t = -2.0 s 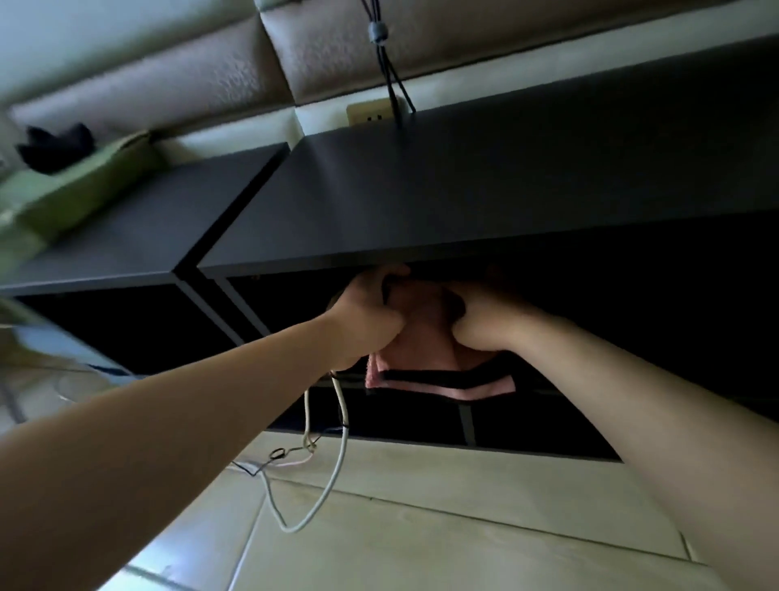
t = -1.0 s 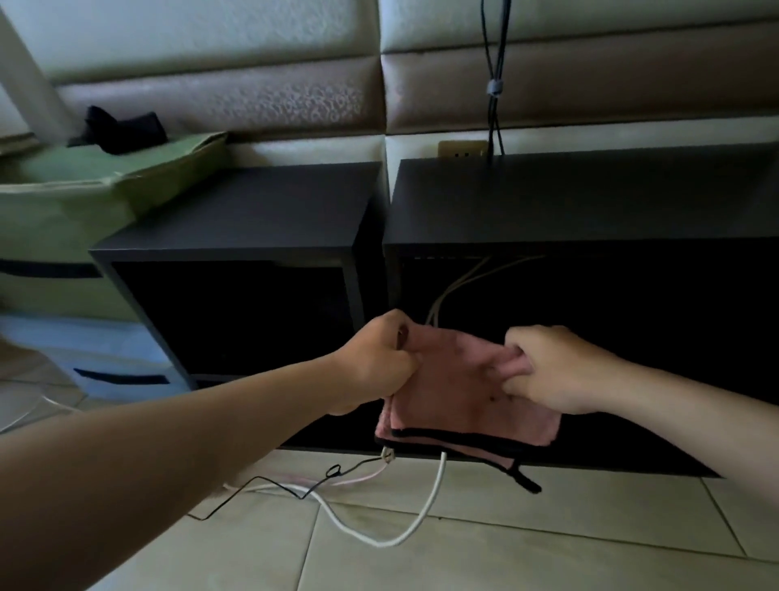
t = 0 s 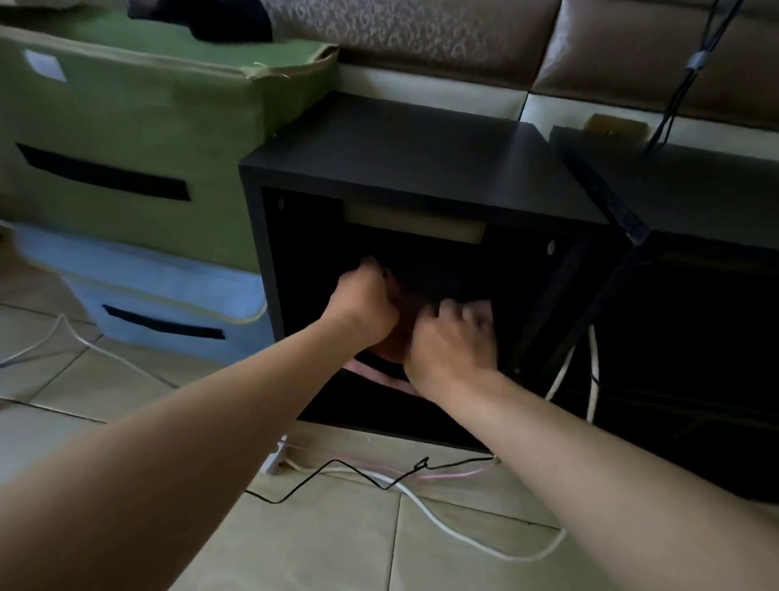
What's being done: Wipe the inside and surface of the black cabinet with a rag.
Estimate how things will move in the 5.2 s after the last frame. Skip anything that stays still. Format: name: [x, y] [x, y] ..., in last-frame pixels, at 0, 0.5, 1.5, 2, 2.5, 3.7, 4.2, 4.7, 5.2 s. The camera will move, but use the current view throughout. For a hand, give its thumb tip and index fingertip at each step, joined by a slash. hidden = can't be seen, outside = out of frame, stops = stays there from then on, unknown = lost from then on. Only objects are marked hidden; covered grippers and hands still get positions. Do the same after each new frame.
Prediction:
pink rag with black trim: [408, 339] [419, 311] [427, 242] [416, 291] [394, 327] hidden hidden [363, 310] [364, 328]
left hand: [387, 301]/[377, 281] [366, 291]/[367, 268] [382, 285]/[376, 260] [360, 305]/[365, 284] [355, 282]/[359, 263] [357, 270]/[362, 229] [339, 290]/[349, 273] [313, 350]/[329, 325] [315, 351]/[332, 319]
right hand: [419, 334]/[427, 314] [401, 314]/[419, 284] [403, 244]/[417, 231] [386, 298]/[404, 272] [320, 336]/[362, 299] unknown

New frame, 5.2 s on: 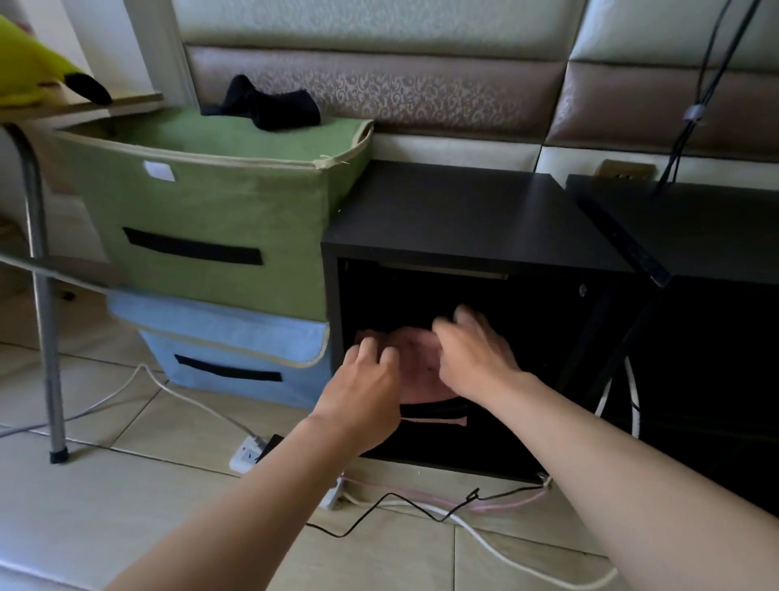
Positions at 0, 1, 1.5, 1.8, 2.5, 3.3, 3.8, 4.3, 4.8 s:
pink rag with black trim: [416, 368] [445, 218] [422, 225] [425, 225] [424, 184] [434, 180] [475, 233] [482, 214] [479, 178]
left hand: [375, 391]/[386, 361] [458, 227]/[454, 191] [481, 223]/[472, 196] [486, 227]/[476, 189] [468, 177]/[457, 160] [476, 178]/[466, 161] [534, 239]/[515, 204] [569, 207]/[527, 182] [545, 167]/[516, 152]
right hand: [447, 351]/[439, 337] [524, 167]/[514, 130] [725, 217]/[720, 196] [663, 209]/[662, 187] [659, 217]/[657, 199] [656, 217]/[654, 200] [662, 210]/[657, 199] [662, 211]/[659, 197] [654, 218]/[656, 196]

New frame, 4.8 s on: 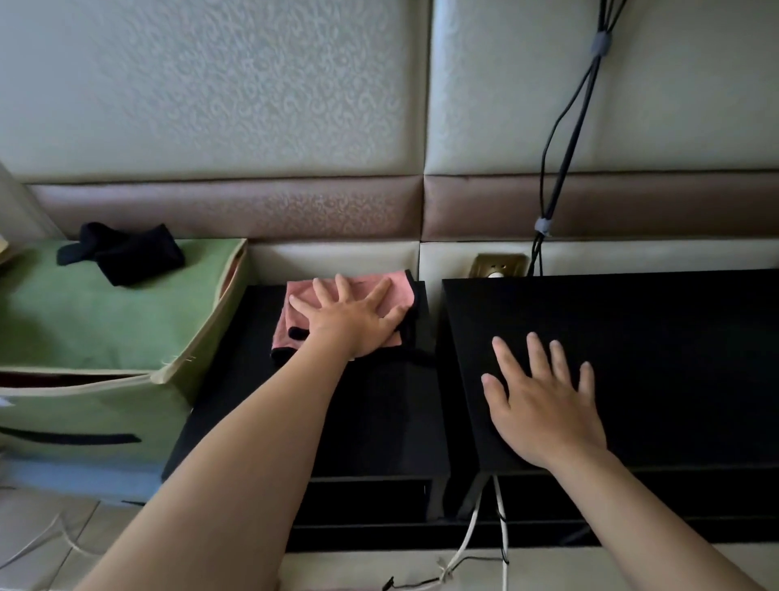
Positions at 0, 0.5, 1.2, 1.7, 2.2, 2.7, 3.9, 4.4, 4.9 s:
pink rag with black trim: [346, 314] [351, 308] [377, 419] [379, 411] [382, 316] [381, 303] [379, 370] [385, 388] [384, 390]
left hand: [404, 304]/[384, 273] [408, 294]/[390, 269] [457, 419]/[433, 364] [456, 405]/[434, 352] [439, 310]/[422, 278] [436, 292]/[418, 274] [449, 368]/[427, 321] [451, 383]/[429, 332] [452, 383]/[428, 332]

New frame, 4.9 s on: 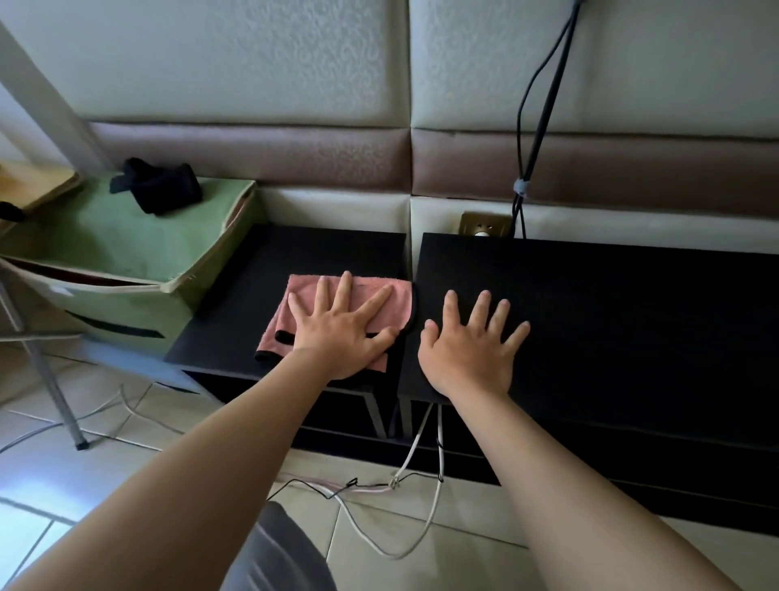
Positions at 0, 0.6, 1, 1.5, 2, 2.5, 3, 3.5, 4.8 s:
pink rag with black trim: [336, 322] [336, 320] [337, 319] [413, 329] [442, 329] [446, 357] [446, 376] [451, 338] [472, 328]
left hand: [395, 324]/[386, 279] [396, 327]/[387, 282] [392, 327]/[384, 292] [455, 317]/[450, 320] [445, 294]/[463, 297] [486, 352]/[494, 331] [501, 381]/[496, 335] [500, 331]/[493, 294] [527, 328]/[517, 289]
right hand: [431, 321]/[454, 290] [577, 327]/[600, 301] stops

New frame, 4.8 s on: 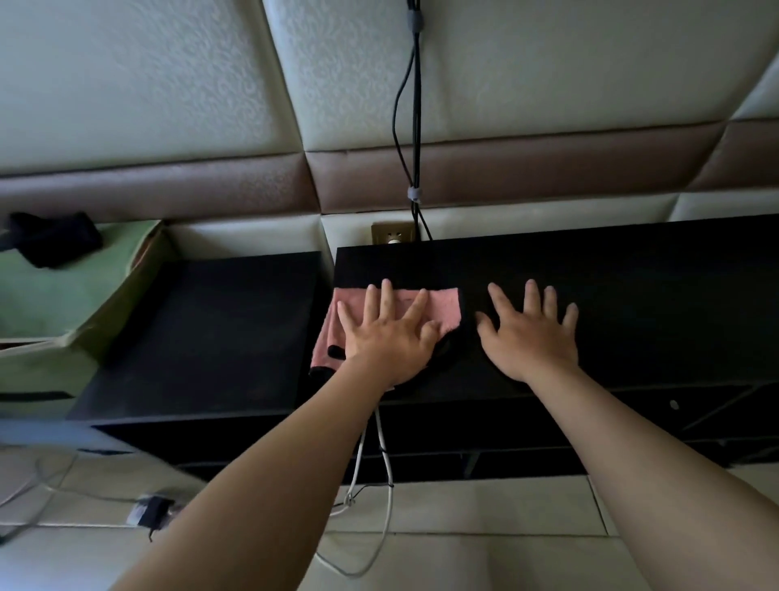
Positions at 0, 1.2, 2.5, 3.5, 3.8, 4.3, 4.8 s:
pink rag with black trim: [387, 329] [406, 326] [416, 290] [425, 269] [401, 339] [399, 335] [399, 328]
left hand: [433, 319]/[423, 286] [451, 310]/[440, 279] [440, 279]/[403, 260] [437, 249]/[438, 236] [417, 312]/[403, 304] [455, 325]/[448, 288] [452, 317]/[443, 288]

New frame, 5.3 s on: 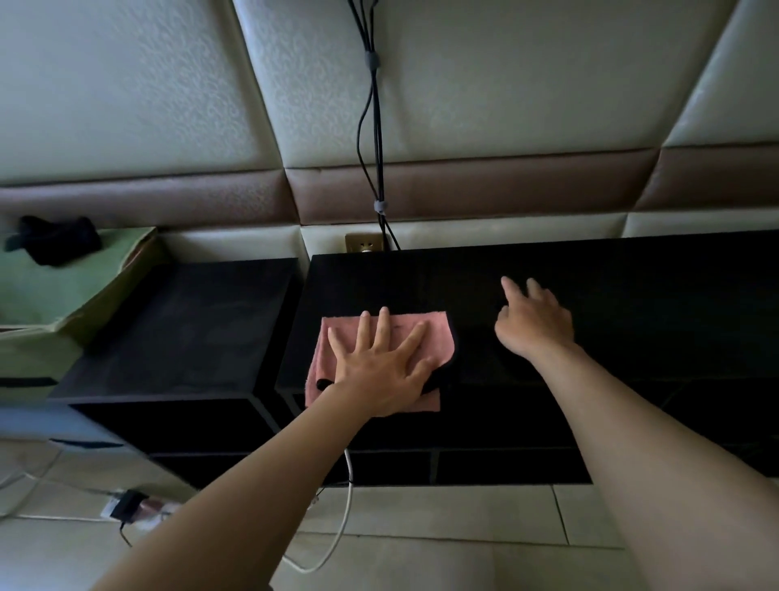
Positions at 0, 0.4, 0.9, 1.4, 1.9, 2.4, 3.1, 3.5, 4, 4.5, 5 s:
pink rag with black trim: [380, 358] [400, 357] [412, 300] [418, 275] [423, 268] [428, 323] [443, 342] [452, 295] [456, 264] [465, 282] [479, 325]
left hand: [434, 362]/[422, 317] [452, 355]/[441, 314] [458, 294]/[448, 265] [461, 265]/[450, 243] [463, 261]/[451, 238] [478, 317]/[465, 285] [498, 334]/[484, 300] [500, 285]/[487, 260] [499, 254]/[484, 238] [513, 278]/[495, 250] [532, 317]/[516, 283]
right hand: [504, 307]/[509, 277] [498, 308]/[503, 283] [498, 309]/[503, 284] [498, 310]/[502, 282] [497, 308]/[503, 281] [505, 311]/[503, 285] [527, 304]/[527, 281] [536, 280]/[535, 259] stops

